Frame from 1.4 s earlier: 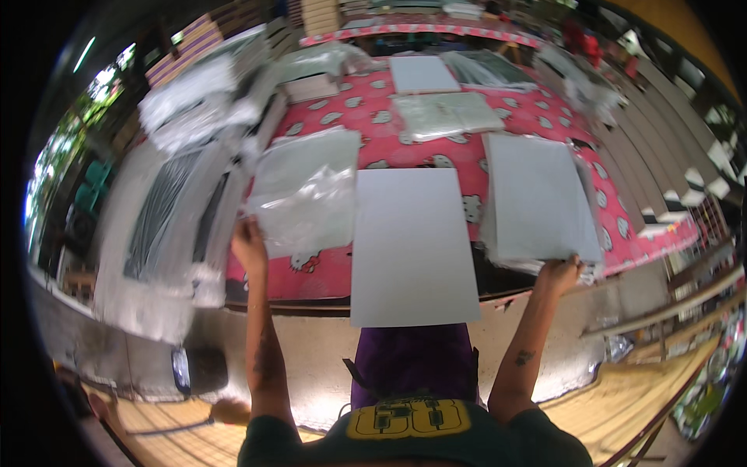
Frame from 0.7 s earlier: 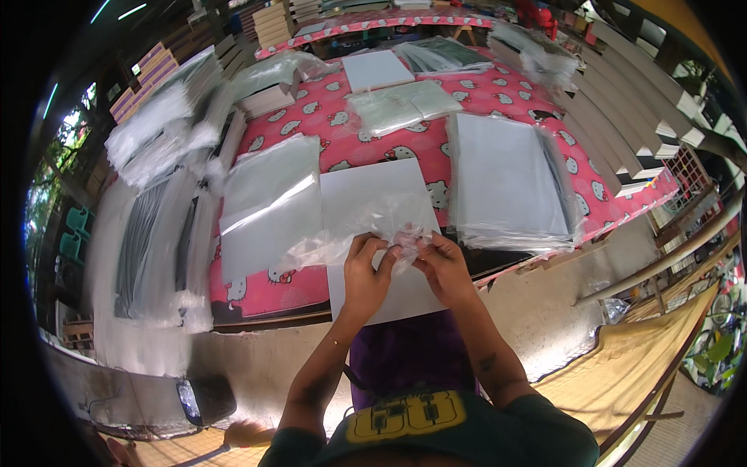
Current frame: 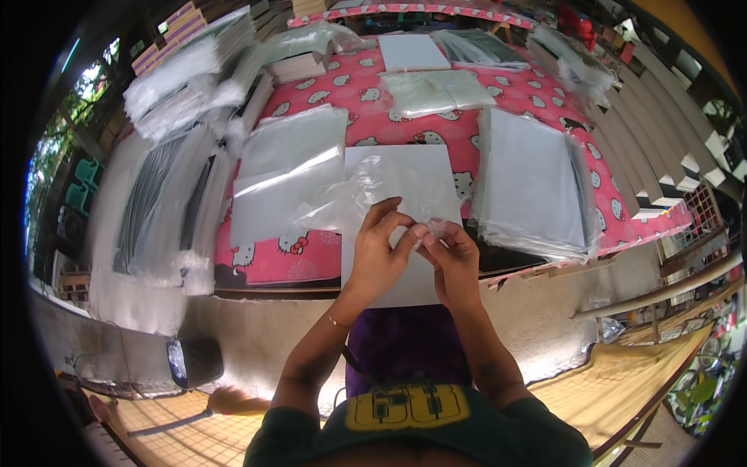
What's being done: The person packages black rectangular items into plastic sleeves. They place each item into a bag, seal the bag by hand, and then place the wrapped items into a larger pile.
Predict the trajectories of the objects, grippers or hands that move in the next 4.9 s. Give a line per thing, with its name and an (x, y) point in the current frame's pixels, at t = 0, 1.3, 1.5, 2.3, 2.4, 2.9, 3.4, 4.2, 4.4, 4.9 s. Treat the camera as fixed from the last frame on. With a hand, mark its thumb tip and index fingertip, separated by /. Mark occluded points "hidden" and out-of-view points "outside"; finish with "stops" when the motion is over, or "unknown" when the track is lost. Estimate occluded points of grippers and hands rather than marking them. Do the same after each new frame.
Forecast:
black and white board: (399, 210) (399, 210) (399, 210) (399, 210) (399, 210) (409, 229) (412, 236) (379, 114) (375, 112) (367, 76)
clear plastic sleeve: (373, 201) (458, 296) (432, 280) (430, 288) (398, 298) (409, 323) (410, 326) (379, 108) (376, 110) (367, 76)
left hand: (412, 229)/(408, 221) (380, 274)/(386, 265) (368, 254)/(374, 262) (336, 301)/(340, 299) (319, 288)/(325, 277) (341, 327)/(344, 303) (335, 333)/(338, 309) (299, 173)/(303, 167) (310, 193)/(314, 188) (319, 122)/(315, 108)
right hand: (435, 237)/(434, 226) (513, 257)/(491, 257) (498, 250)/(479, 246) (516, 280)/(498, 260) (483, 311)/(475, 293) (477, 319)/(475, 290) (477, 312)/(479, 296) (484, 139)/(471, 137) (470, 163)/(461, 163) (473, 173)/(466, 179)

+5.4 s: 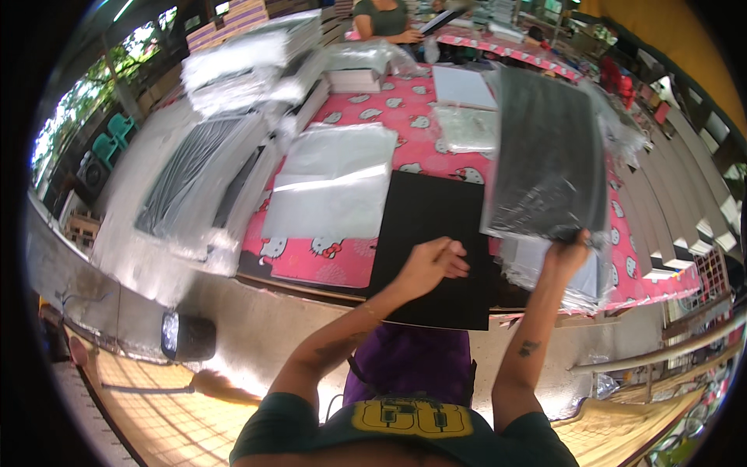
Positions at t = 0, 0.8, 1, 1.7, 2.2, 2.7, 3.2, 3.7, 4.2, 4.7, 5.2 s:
black and white board: (549, 158) (567, 230) stops
clear plastic sleeve: (549, 158) (564, 230) stops
clear plastic sleeve: hidden (337, 191) (373, 198) (429, 224) (402, 266) (429, 265) (401, 270) (435, 257) (432, 257) (436, 257) (430, 274)
clear plastic sleeve: hidden hidden hidden (342, 176) (331, 185) (311, 156) (318, 202) (314, 211) (333, 188) stops
left hand: (452, 241)/(456, 248) (362, 185)/(361, 190) (387, 207)/(380, 204) (279, 164)/(276, 158) (319, 205)/(311, 199) (252, 95)/(261, 100) (416, 260)/(412, 249) (290, 208)/(295, 211) (372, 224)/(372, 225) (407, 262)/(407, 261) (353, 265)/(348, 256)
right hand: (587, 229)/(588, 224) (432, 251)/(423, 238) (406, 219)/(397, 216) (508, 234)/(499, 233) (500, 216)/(486, 218) (508, 235)/(507, 225) (453, 265)/(449, 247) (547, 267)/(536, 251) (469, 263)/(473, 248) (444, 284)/(458, 270) (494, 283)/(486, 261)

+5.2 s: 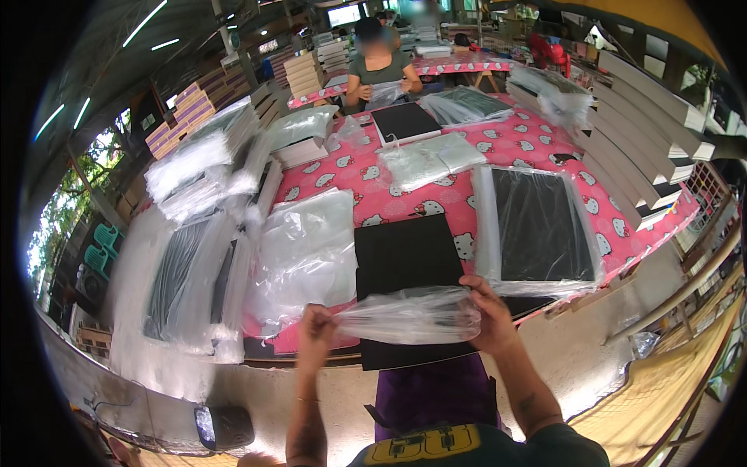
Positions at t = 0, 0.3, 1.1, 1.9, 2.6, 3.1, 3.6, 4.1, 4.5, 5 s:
black and white board: (412, 283) (412, 283) (412, 283) (420, 297) (373, 205) (383, 210) (511, 170) (532, 229) stops
clear plastic sleeve: (409, 316) (405, 330) (445, 347) (429, 373) (370, 198) (383, 210) (509, 171) (532, 229) stops
clear plastic sleeve: (300, 263) (300, 263) (300, 263) (300, 263) (300, 263) (300, 263) (300, 263) (300, 267) (396, 253) (402, 273)
left hand: (342, 325)/(334, 319) (390, 330)/(387, 326) (382, 357)/(387, 361) (365, 386)/(364, 363) (295, 256)/(301, 240) (347, 252)/(343, 243) (470, 237)/(471, 238) (287, 280)/(279, 274) (400, 252)/(391, 224) (413, 319)/(408, 295)
right hand: (467, 307)/(455, 289) (425, 348)/(431, 338) (512, 306)/(507, 313) (496, 361)/(494, 337) (472, 210)/(468, 208) (454, 246)/(451, 244) (568, 248)/(568, 247) (587, 266)/(612, 263) (416, 271)/(419, 253) (447, 257)/(454, 245)

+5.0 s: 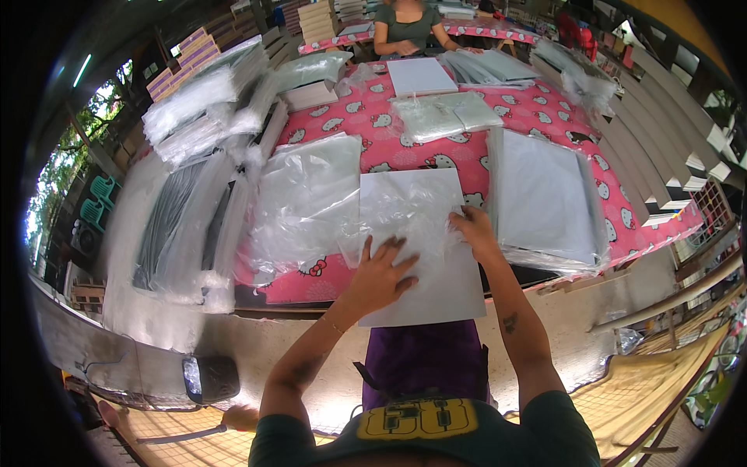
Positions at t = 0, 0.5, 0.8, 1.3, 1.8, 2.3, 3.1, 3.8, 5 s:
black and white board: (418, 245) (418, 245) (418, 245) (418, 245) (418, 245) (418, 245) (413, 250) (407, 166) (478, 124)
clear plastic sleeve: (403, 228) (403, 240) (412, 255) (414, 247) (477, 254) (411, 262) (422, 336) (405, 150) (478, 124)
left hand: (410, 277)/(407, 251) (368, 231)/(368, 231) (358, 268)/(363, 266) (334, 241)/(329, 239) (385, 295)/(387, 282) (340, 243)/(378, 246) (361, 342)/(356, 316) (277, 181)/(285, 158) (439, 181)/(442, 188)
right hand: (450, 215)/(457, 204) (452, 242)/(449, 223) (464, 252)/(449, 229) (490, 254)/(493, 246) (508, 236)/(497, 220) (508, 244)/(484, 240) (489, 325)/(487, 298) (522, 166)/(510, 148) (549, 185)/(554, 177)

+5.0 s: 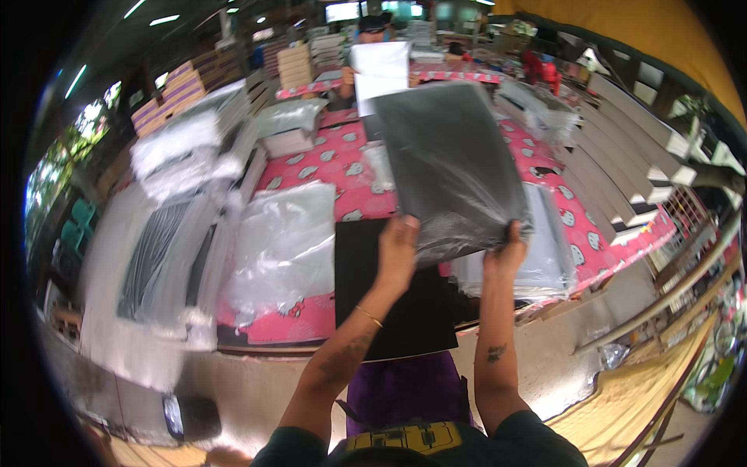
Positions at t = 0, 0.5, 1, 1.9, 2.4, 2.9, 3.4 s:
black and white board: (453, 169) (515, 232) stops
clear plastic sleeve: (453, 169) (513, 232) stops
clear plastic sleeve: (280, 251) (289, 253) (320, 262) (388, 274) (387, 288) (405, 244) (418, 294)
left hand: (416, 224)/(419, 231) (283, 276)/(280, 266) (361, 269)/(354, 265) (384, 274)/(384, 274) (346, 295)/(340, 290) (350, 270)/(340, 257) (314, 284)/(311, 289)
right hand: (519, 223)/(525, 215) (577, 267)/(581, 269) (381, 273)/(371, 271) (397, 288)/(396, 289) (428, 291)/(423, 275) (464, 257)/(474, 248) (501, 285)/(470, 286)

